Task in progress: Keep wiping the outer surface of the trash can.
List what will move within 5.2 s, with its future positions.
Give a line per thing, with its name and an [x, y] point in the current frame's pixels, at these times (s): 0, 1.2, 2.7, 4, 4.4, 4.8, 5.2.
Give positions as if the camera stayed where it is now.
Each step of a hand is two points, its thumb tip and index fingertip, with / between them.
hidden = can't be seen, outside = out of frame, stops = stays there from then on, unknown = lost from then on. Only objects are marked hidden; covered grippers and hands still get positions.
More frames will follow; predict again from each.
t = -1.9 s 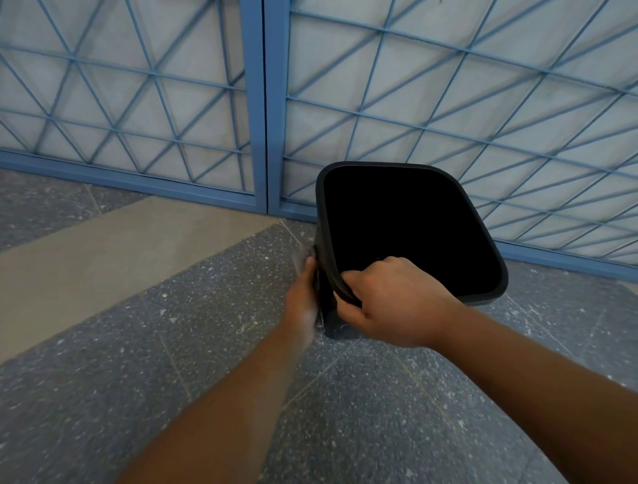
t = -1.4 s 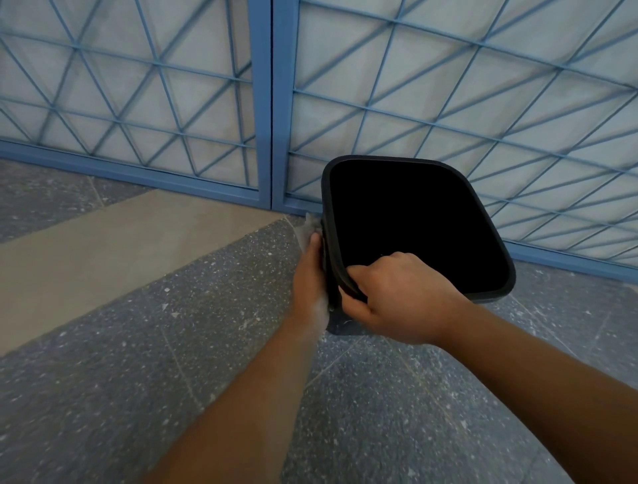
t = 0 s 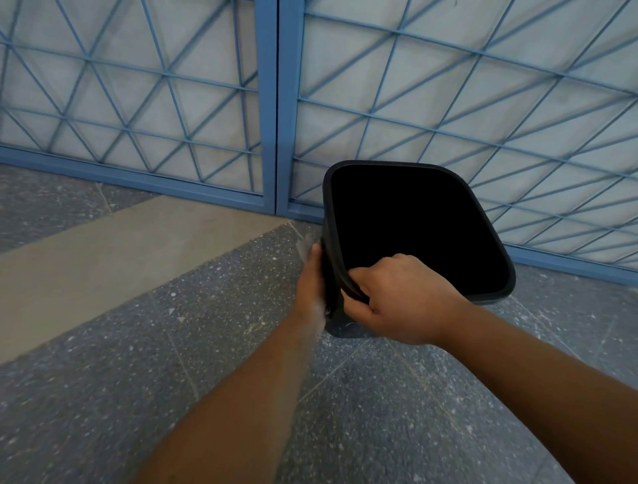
black trash can: [415, 237] [412, 234] [400, 257] [425, 272] [438, 268] [435, 258] [432, 255]
gray wiping cloth: [310, 250] [312, 265] [280, 268] [299, 257] [334, 236] [331, 224] [330, 233]
left hand: [317, 241]/[347, 248] [321, 267]/[344, 266] [286, 256]/[299, 274] [297, 252]/[322, 254] [345, 234]/[375, 236] [342, 225]/[371, 227] [342, 237]/[364, 233]
right hand: [337, 290]/[366, 301] [336, 286]/[369, 300] [376, 318]/[384, 289] [361, 285]/[373, 293] [357, 306]/[381, 314] [350, 299]/[374, 306] [347, 297]/[372, 305]

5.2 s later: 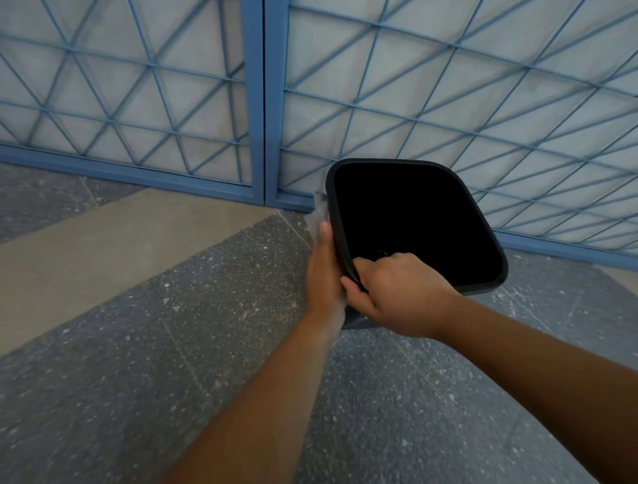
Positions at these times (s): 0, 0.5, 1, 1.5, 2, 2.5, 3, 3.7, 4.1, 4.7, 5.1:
gray wiping cloth: [319, 220] [314, 221] [314, 228] [315, 214] [311, 210] [316, 232] [313, 215] [311, 209] [310, 213] [308, 210] [307, 228]
left hand: [330, 223]/[351, 219] [322, 225]/[347, 223] [319, 222]/[340, 223] [324, 220]/[352, 220] [320, 208]/[347, 218] [323, 234]/[351, 232] [324, 222]/[350, 221] [323, 213]/[355, 212] [320, 214]/[348, 216] [319, 213]/[347, 215] [313, 225]/[340, 226]

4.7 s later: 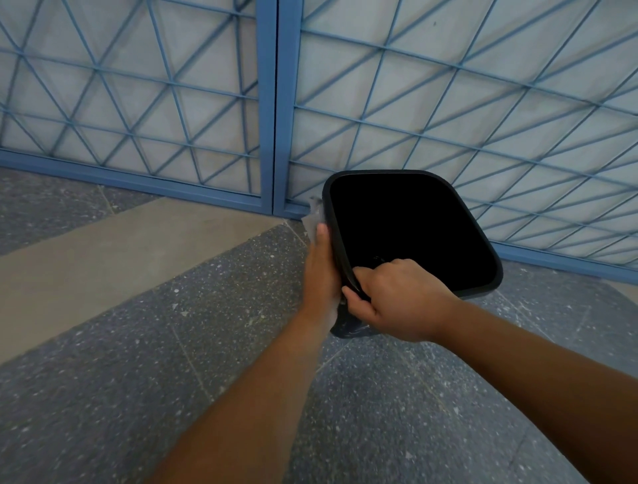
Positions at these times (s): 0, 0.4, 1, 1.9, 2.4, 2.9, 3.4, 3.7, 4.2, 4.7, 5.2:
black trash can: [409, 242] [408, 242] [407, 242] [406, 241] [406, 241] [405, 239] [406, 239] [406, 239] [406, 239] [403, 238] [395, 243]
gray wiping cloth: [315, 221] [313, 237] [310, 214] [313, 223] [312, 218] [311, 220] [314, 240] [316, 252] [317, 253] [311, 229] [295, 274]
left hand: [325, 223]/[353, 225] [320, 235]/[345, 236] [314, 214]/[343, 220] [321, 224]/[357, 231] [320, 220]/[347, 222] [317, 222]/[348, 225] [317, 241]/[347, 242] [324, 250]/[345, 247] [328, 254]/[352, 250] [326, 231]/[352, 231] [293, 258]/[313, 265]

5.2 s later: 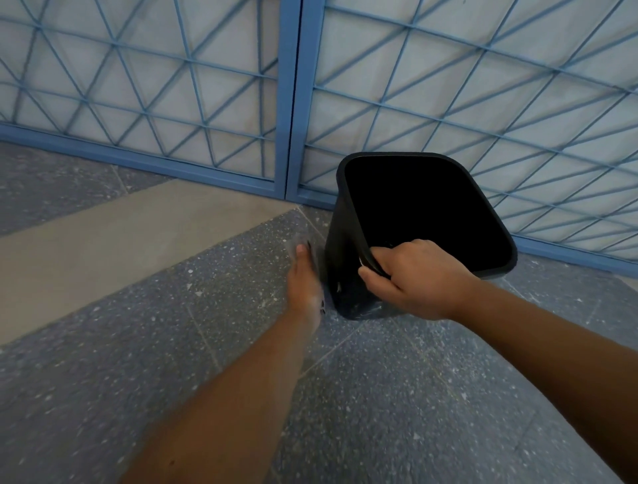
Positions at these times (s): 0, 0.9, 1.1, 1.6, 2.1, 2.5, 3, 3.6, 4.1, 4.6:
black trash can: [417, 227] [404, 223] [406, 223] [411, 227] [412, 228] stops
gray wiping cloth: [309, 257] [333, 259] [326, 250] [327, 261] [326, 252] [329, 253] [324, 260] [325, 266] [330, 208] [323, 241]
left hand: [308, 242]/[326, 250] [340, 257]/[348, 256] [329, 248]/[343, 248] [335, 260]/[348, 258] [330, 251]/[353, 253] [336, 257]/[355, 254] [330, 256]/[351, 260] [331, 267]/[349, 267] [334, 208]/[360, 213] [331, 240]/[348, 244]

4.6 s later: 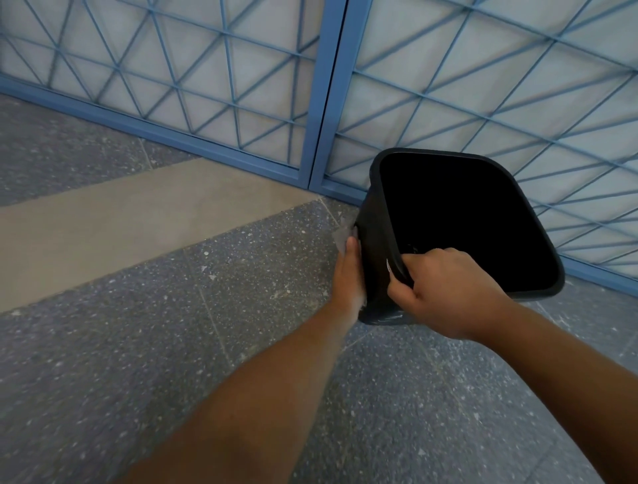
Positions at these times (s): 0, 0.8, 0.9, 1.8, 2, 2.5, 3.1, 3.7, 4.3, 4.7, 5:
black trash can: [455, 233] [452, 230] [452, 230] [452, 256] [467, 258] [451, 246] [445, 238] [450, 225] stops
gray wiping cloth: [345, 237] [360, 206] [358, 232] [320, 220] [321, 220] [315, 219] [327, 252] [348, 235] [346, 237] [342, 248] [343, 252]
left hand: [353, 236]/[370, 242] [366, 211]/[382, 213] [372, 239]/[381, 239] [324, 216]/[328, 219] [326, 214]/[331, 215] [315, 217]/[328, 217] [326, 251]/[352, 254] [357, 234]/[370, 242] [354, 241]/[371, 246] [348, 250]/[367, 254] [349, 251]/[364, 254]
right hand: [383, 272]/[413, 291] [385, 275]/[410, 291] [383, 274]/[410, 290] [457, 302]/[465, 290] [439, 281]/[454, 272] [368, 217]/[398, 240] [386, 263]/[406, 270] [380, 256]/[394, 264] [381, 257]/[394, 265] stops

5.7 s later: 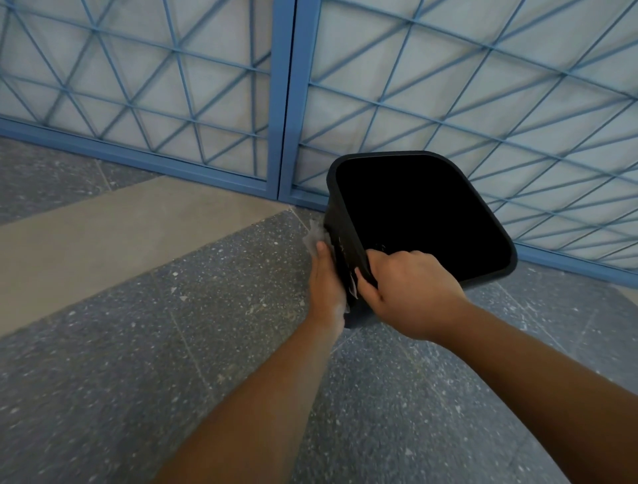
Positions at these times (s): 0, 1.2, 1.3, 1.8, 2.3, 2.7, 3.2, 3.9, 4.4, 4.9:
gray wiping cloth: [318, 239] [319, 251] [323, 256] [315, 250] [317, 215] [337, 247] [324, 230] [325, 236] [331, 219] [325, 226]
left hand: [322, 240]/[338, 243] [324, 252]/[343, 255] [329, 261]/[348, 258] [318, 249]/[344, 252] [317, 213]/[350, 217] [345, 247]/[358, 239] [331, 222]/[335, 228] [327, 229]/[347, 234] [336, 226]/[357, 227] [330, 227]/[352, 226]

